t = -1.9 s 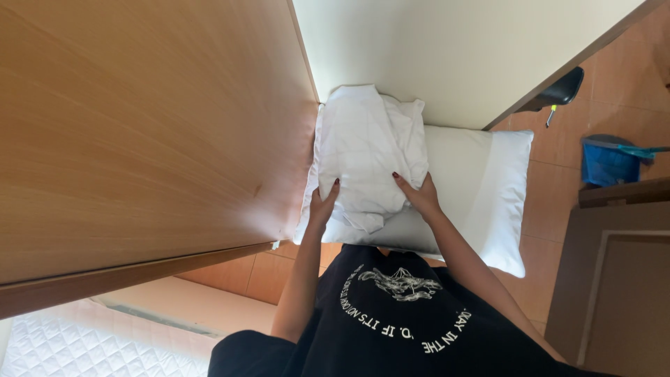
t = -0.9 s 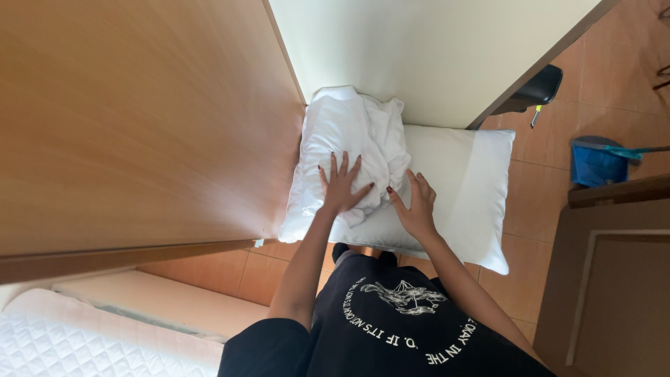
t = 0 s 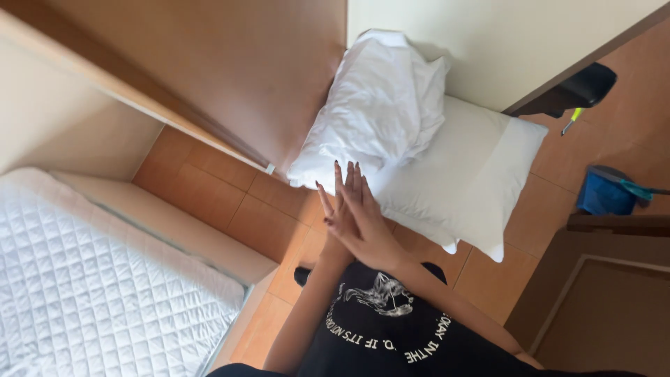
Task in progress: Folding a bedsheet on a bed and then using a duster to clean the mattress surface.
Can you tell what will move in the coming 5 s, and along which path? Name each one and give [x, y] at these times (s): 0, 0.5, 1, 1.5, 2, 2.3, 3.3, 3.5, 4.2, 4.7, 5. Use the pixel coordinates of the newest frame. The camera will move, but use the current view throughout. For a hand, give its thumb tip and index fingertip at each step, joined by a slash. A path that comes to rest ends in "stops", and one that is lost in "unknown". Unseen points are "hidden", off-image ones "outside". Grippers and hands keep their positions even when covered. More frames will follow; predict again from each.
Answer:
left hand: [369, 205]/[360, 172] [212, 315]/[177, 302] outside outside outside outside outside/[308, 365] outside/[307, 365] outside outside/[299, 373] outside/[300, 369]
right hand: [332, 226]/[344, 181] [178, 365]/[153, 322] outside outside outside outside outside outside outside outside outside

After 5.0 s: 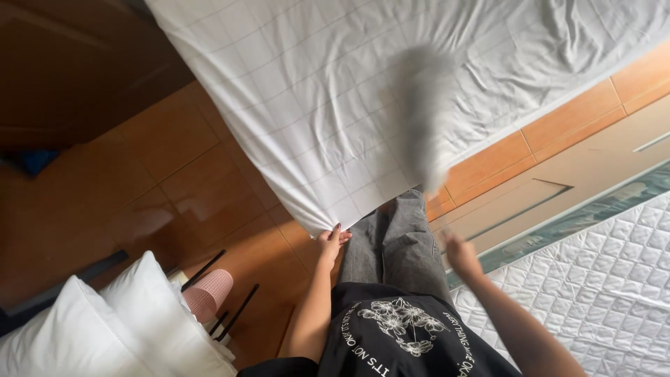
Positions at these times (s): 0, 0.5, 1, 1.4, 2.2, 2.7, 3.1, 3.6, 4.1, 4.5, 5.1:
gray fluffy duster: [424, 136] [445, 83] [300, 164] [323, 178] [402, 106] [541, 51] outside outside outside outside outside
left hand: [338, 225]/[345, 231] [310, 250]/[315, 250] [316, 237]/[311, 223] [318, 237]/[312, 222] [382, 181]/[369, 158] [473, 132]/[464, 99] [524, 108]/[518, 68] [508, 112]/[490, 109] [512, 106]/[483, 116] [521, 106]/[489, 111] [663, 10]/outside
right hand: [449, 238]/[448, 240] [460, 187]/[459, 198] [395, 229]/[395, 233] [399, 246]/[401, 248] [421, 198]/[417, 194] [530, 145]/[528, 157] [628, 150]/[605, 165] [640, 121]/[627, 134] [633, 79]/[619, 90] outside outside

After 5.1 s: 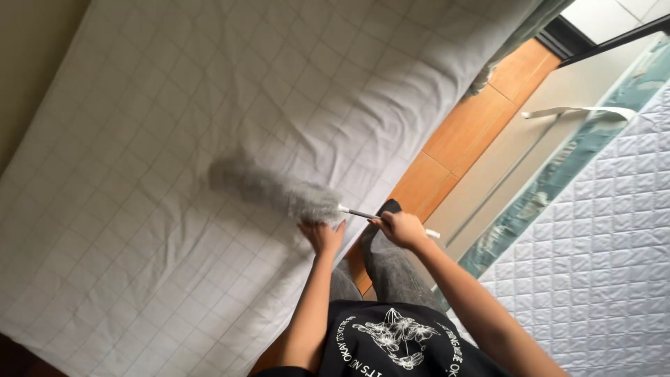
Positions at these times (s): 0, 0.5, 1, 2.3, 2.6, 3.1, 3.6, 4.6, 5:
gray fluffy duster: [296, 196] [561, 95] [298, 156] outside [361, 59] outside outside outside [263, 157]
left hand: [345, 223]/[313, 208] [364, 231]/[337, 196] [346, 196]/[335, 200] [368, 120]/[361, 139] [383, 115]/[370, 133] stops
right hand: [380, 214]/[390, 219] [490, 153]/[473, 169] [386, 165]/[401, 167] [501, 21]/[497, 35] [465, 31]/[460, 33] [437, 13]/[430, 11] outside outside [328, 95]/[307, 104]

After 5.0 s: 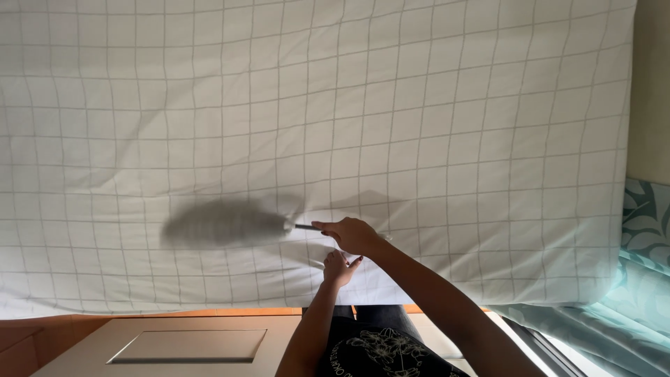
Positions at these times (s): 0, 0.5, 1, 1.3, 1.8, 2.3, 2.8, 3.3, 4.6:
gray fluffy duster: [246, 223] [523, 59] [224, 94] [434, 70] [97, 151] [261, 125] [279, 142] [238, 203] outside
left hand: [362, 259]/[343, 260] [354, 263]/[340, 261] [341, 263]/[335, 260] [308, 271]/[298, 248] [276, 280]/[268, 247] [272, 279]/[271, 252] [265, 278]/[267, 249] [266, 330]/[254, 303] outside/[31, 300]
right hand: [334, 230]/[317, 217] [457, 128]/[451, 127] [297, 161]/[292, 147] [372, 130]/[373, 125] [207, 173]/[193, 158] [282, 216]/[282, 196] [300, 246]/[304, 223] [281, 288]/[278, 270] [45, 370]/[37, 355]

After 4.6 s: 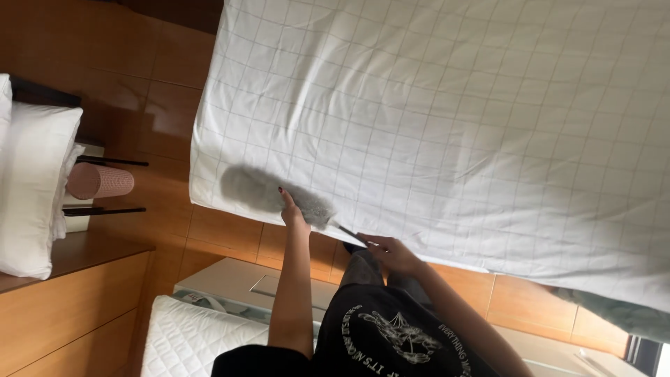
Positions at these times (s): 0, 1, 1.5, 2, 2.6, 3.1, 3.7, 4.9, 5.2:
gray fluffy duster: [293, 203] [494, 123] [263, 112] [447, 94] [219, 79] [471, 41] outside outside outside
left hand: [282, 191]/[292, 198] [375, 204]/[354, 189] [306, 207]/[300, 181] [311, 175]/[300, 140] [320, 180]/[314, 151] [327, 161]/[308, 117] [329, 164]/[310, 121] stops
right hand: [371, 250]/[359, 236] [480, 192]/[492, 176] [307, 161]/[300, 156] [409, 156]/[424, 144] [286, 112]/[276, 105] [421, 87]/[427, 79] [368, 46]/[372, 32] outside [289, 13]/outside

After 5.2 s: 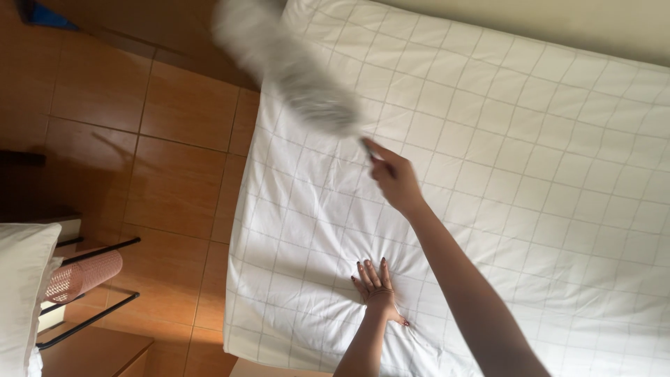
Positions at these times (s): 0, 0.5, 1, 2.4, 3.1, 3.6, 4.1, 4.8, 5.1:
gray fluffy duster: [306, 86] [502, 173] [326, 207] outside [583, 325] [506, 318] outside outside outside
left hand: [407, 324]/[380, 260] [406, 321]/[379, 262] [366, 350]/[345, 313] outside/[265, 371] outside/[359, 374] outside outside outside outside
right hand: [381, 164]/[373, 140] [450, 239]/[457, 231] [387, 291]/[380, 278] outside outside outside outside outside outside

